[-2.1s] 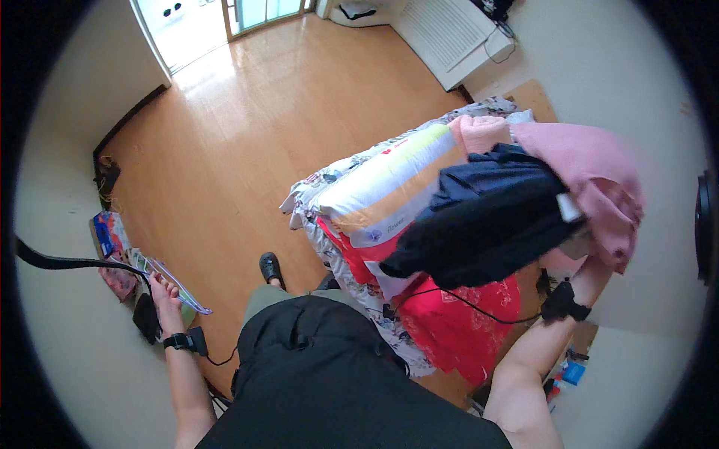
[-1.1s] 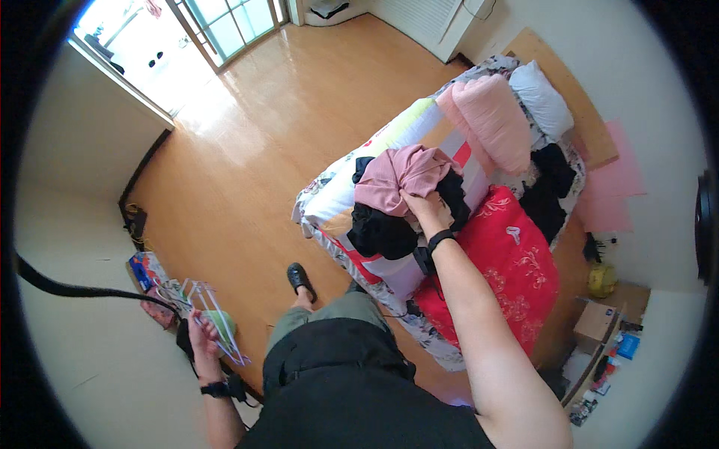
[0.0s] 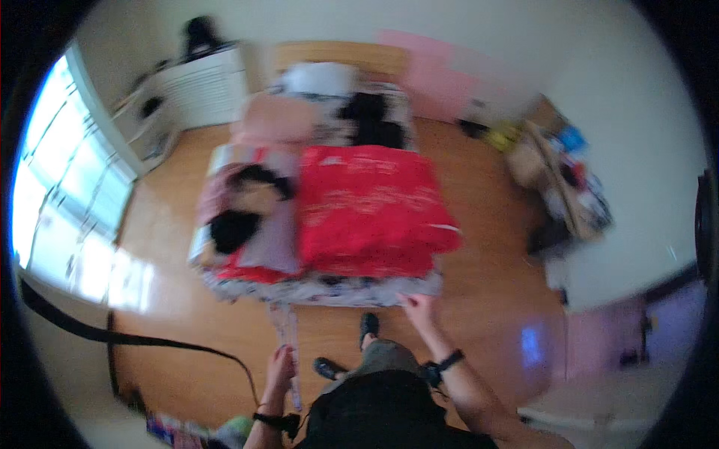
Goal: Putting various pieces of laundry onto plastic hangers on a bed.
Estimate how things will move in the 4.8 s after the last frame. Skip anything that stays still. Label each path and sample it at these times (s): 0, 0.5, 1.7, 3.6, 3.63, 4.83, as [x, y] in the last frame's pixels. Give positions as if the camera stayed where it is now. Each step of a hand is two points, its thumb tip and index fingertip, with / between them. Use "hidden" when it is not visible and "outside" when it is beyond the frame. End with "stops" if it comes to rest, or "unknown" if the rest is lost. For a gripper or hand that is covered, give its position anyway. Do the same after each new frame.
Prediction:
pink blouse: [213, 191] [213, 191] [213, 191] [213, 191] [213, 191] [204, 147]
light blue hanger: [285, 342] [404, 296] [223, 349] [231, 211] [235, 200] [286, 160]
white hanger: [285, 342] [404, 296] [276, 272] [352, 195] stops
purple hanger: [288, 346] [402, 299] [279, 266] [352, 198] stops
left hand: [286, 347]/[292, 350] [403, 308]/[410, 309] [257, 353]/[261, 342] [179, 207]/[175, 196] [182, 207]/[177, 197] [183, 124]/[193, 124]
right hand: [399, 295]/[408, 303] [470, 322]/[470, 321] [310, 283]/[311, 278] [227, 257]/[234, 248] [226, 247]/[234, 239] [257, 196]/[268, 190]

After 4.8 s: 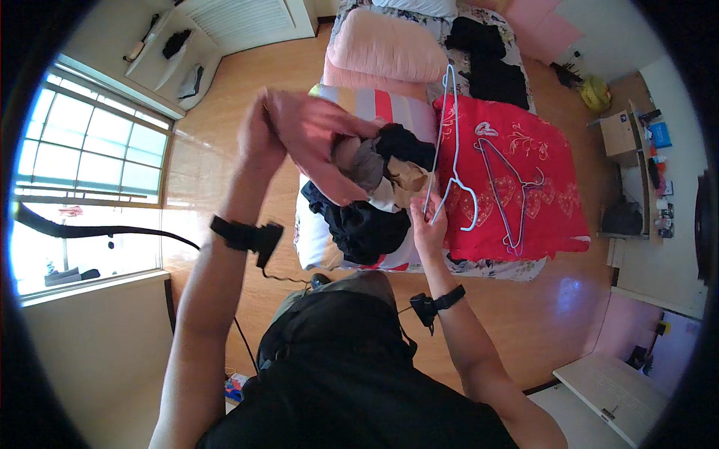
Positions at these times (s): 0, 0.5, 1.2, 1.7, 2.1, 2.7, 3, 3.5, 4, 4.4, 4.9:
pink blouse: [317, 135] [215, 101] [85, 221] [102, 238] [118, 256] [112, 252] [103, 265] [145, 235] [121, 259] [103, 278] [121, 295]
light blue hanger: [452, 152] [432, 131] [175, 122] outside hidden hidden hidden outside [203, 169] [167, 174] [133, 192]
left hand: [262, 97]/[284, 95] [111, 49]/[138, 14] unknown
right hand: [413, 203]/[424, 191] [368, 184]/[387, 162] [186, 219]/[187, 189] [208, 91]/[223, 64] [49, 191]/[47, 162] unknown

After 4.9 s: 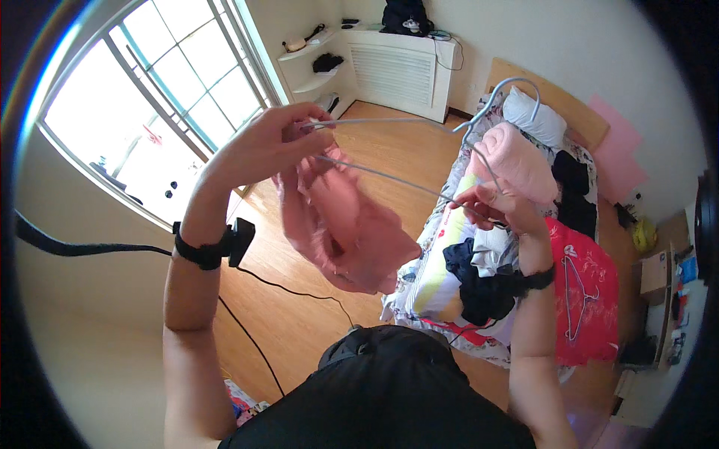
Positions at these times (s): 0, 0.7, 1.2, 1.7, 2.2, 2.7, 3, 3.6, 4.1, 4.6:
pink blouse: [343, 222] [364, 232] [378, 223] [369, 215] [390, 210] [361, 201] [377, 156] [394, 168] [399, 171] [315, 213]
light blue hanger: [421, 157] [442, 197] [432, 97] [405, 121] [373, 149] [380, 114] [425, 65] [413, 92] [359, 93] [248, 158]
left hand: [329, 136]/[324, 130] [390, 182]/[384, 178] [389, 85]/[381, 115] [372, 103]/[368, 124] [343, 169]/[342, 170] [339, 114]/[348, 118] [302, 116]/[293, 88] [307, 90]/[314, 80] [269, 94]/[280, 84] [225, 180]/[229, 179]
right hand: [475, 188]/[456, 206] [479, 229]/[468, 250] [434, 227]/[432, 213] [423, 236]/[425, 222] [485, 186]/[485, 176] [455, 142]/[445, 119] [502, 100]/[496, 91] [506, 116]/[502, 114] [520, 133]/[521, 133] [542, 281]/[543, 283]

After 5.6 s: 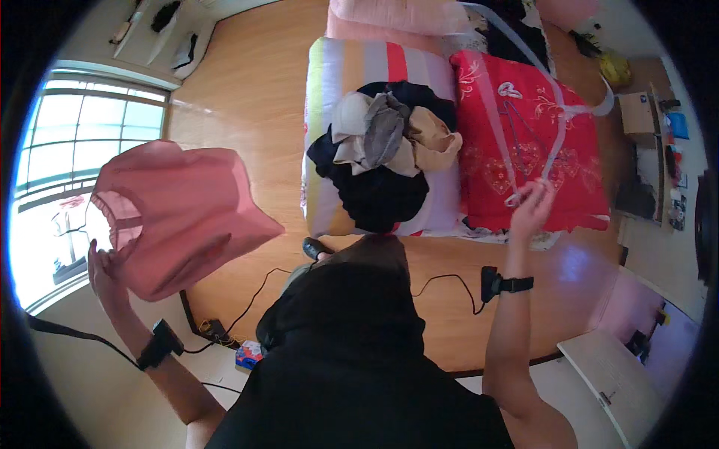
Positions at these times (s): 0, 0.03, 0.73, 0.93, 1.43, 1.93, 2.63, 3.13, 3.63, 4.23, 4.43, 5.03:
pink blouse: [180, 216] [179, 216] [220, 233] [222, 240] [216, 238] [198, 251] [194, 253] [197, 252] [197, 254] [138, 251] [138, 249] [164, 332]
gray knit top: [384, 129] [384, 129] [384, 129] [384, 129] [409, 107] [390, 73] [414, 99] [406, 94] outside [80, 273] [94, 293] [93, 318]
light blue hanger: [95, 224] [93, 226] [167, 229] [164, 237] [142, 250] [137, 253] [142, 256] [144, 251] [146, 246] [119, 231] [119, 218] [95, 215]
white hanger: [528, 107] [513, 111] [188, 208] [189, 222] [161, 214] [151, 217] [157, 225] [162, 220] [161, 216] [121, 195] [148, 245] [53, 184]
left hand: [92, 253]/[93, 244] [92, 250]/[92, 239] [112, 282]/[149, 295] [120, 295]/[146, 290] [130, 288]/[139, 286] [130, 290]/[139, 288] [134, 287]/[142, 286] [137, 285]/[144, 281] [140, 283]/[146, 274] [168, 282]/[151, 265] [171, 286]/[162, 256] [124, 300]/[130, 268]
right hand: [540, 187]/[537, 180] [526, 181]/[522, 174] [266, 144]/[267, 136] [262, 161]/[260, 150] [433, 106]/[430, 97] [428, 29]/[415, 16] [453, 109]/[460, 101] [416, 85]/[422, 79] unknown

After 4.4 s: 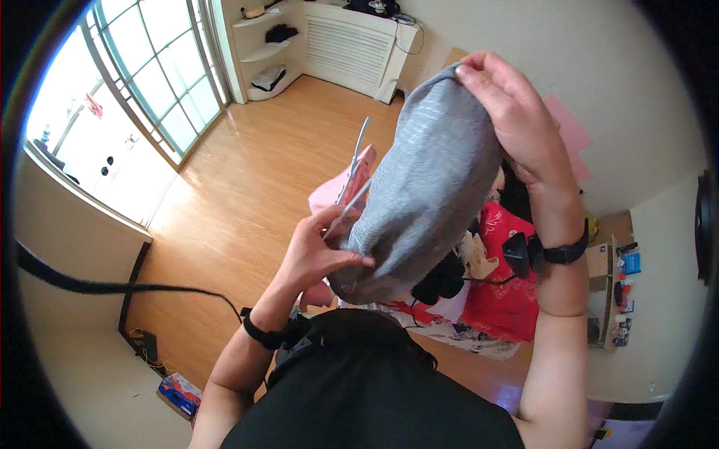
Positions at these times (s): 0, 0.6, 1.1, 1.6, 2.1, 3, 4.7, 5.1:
pink blouse: [337, 200] [329, 288] [315, 287] [288, 275] [253, 248] [299, 225] [283, 193] [288, 203]
gray knit top: [425, 185] [358, 196] [337, 181] [378, 214] [373, 208] [335, 121] [474, 125] [498, 126]
light blue hanger: [355, 163] [329, 133] [307, 109] [279, 141] [259, 98] hidden [260, 146] [284, 159]
white hanger: [351, 204] [381, 75] [354, 105] [331, 125] [317, 90] [315, 115] [326, 124] [349, 153]
left hand: [368, 249]/[356, 223] [336, 222]/[332, 205] [294, 177]/[308, 188] [262, 178]/[274, 196] [234, 119]/[259, 143] [314, 32]/[334, 53] [234, 178]/[234, 197] [263, 204]/[260, 214]
right hand: [468, 68]/[460, 71] [377, 102]/[345, 98] [341, 245]/[351, 227] [498, 153]/[482, 150] [505, 150]/[498, 143] [313, 247]/[313, 225] [545, 73]/[542, 60] [549, 98]/[527, 87]

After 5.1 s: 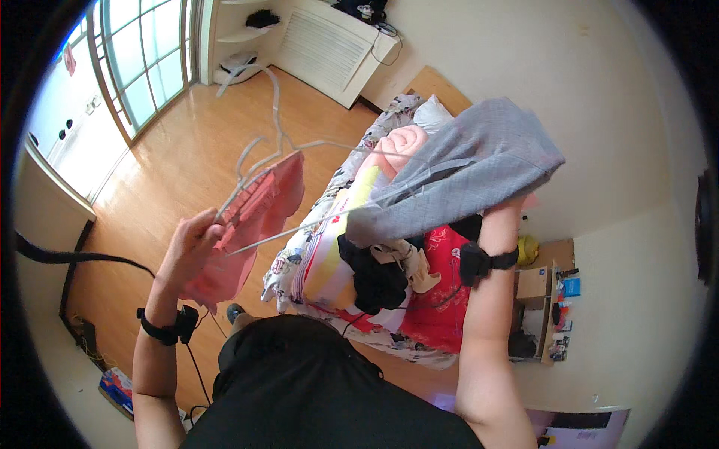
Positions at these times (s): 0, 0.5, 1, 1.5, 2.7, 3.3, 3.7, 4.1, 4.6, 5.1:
pink blouse: [247, 224] [279, 216] [291, 207] [287, 204] [258, 236] [263, 266] [245, 270] [252, 255] [287, 194] [293, 128]
gray knit top: [466, 171] [445, 195] [428, 193] [360, 216] [398, 235] [374, 258] [358, 257] [357, 262] [337, 253] [323, 213]
light blue hanger: [247, 177] [265, 189] [250, 202] [258, 191] [315, 209] [289, 174] [284, 164] [295, 174] [299, 135] [260, 54]
white hanger: [315, 180] [337, 189] [309, 192] [330, 189] [454, 102] [410, 208] [400, 225] [400, 212] [371, 189] [346, 110]
left hand: [222, 224]/[218, 233] [251, 241]/[247, 239] [249, 246]/[246, 251] [245, 237]/[238, 239] [343, 248]/[317, 252] [295, 214]/[290, 224] [288, 215]/[278, 223] [288, 235]/[282, 230] [280, 210]/[261, 211] [242, 131]/[205, 149]
right hand: [524, 156]/[506, 140] [519, 161]/[496, 148] [503, 170]/[483, 152] [444, 177]/[448, 156] [500, 185]/[482, 185] [483, 216]/[483, 204] [463, 227]/[465, 218] [457, 220]/[459, 211] [416, 194]/[416, 186] [434, 162]/[433, 148]

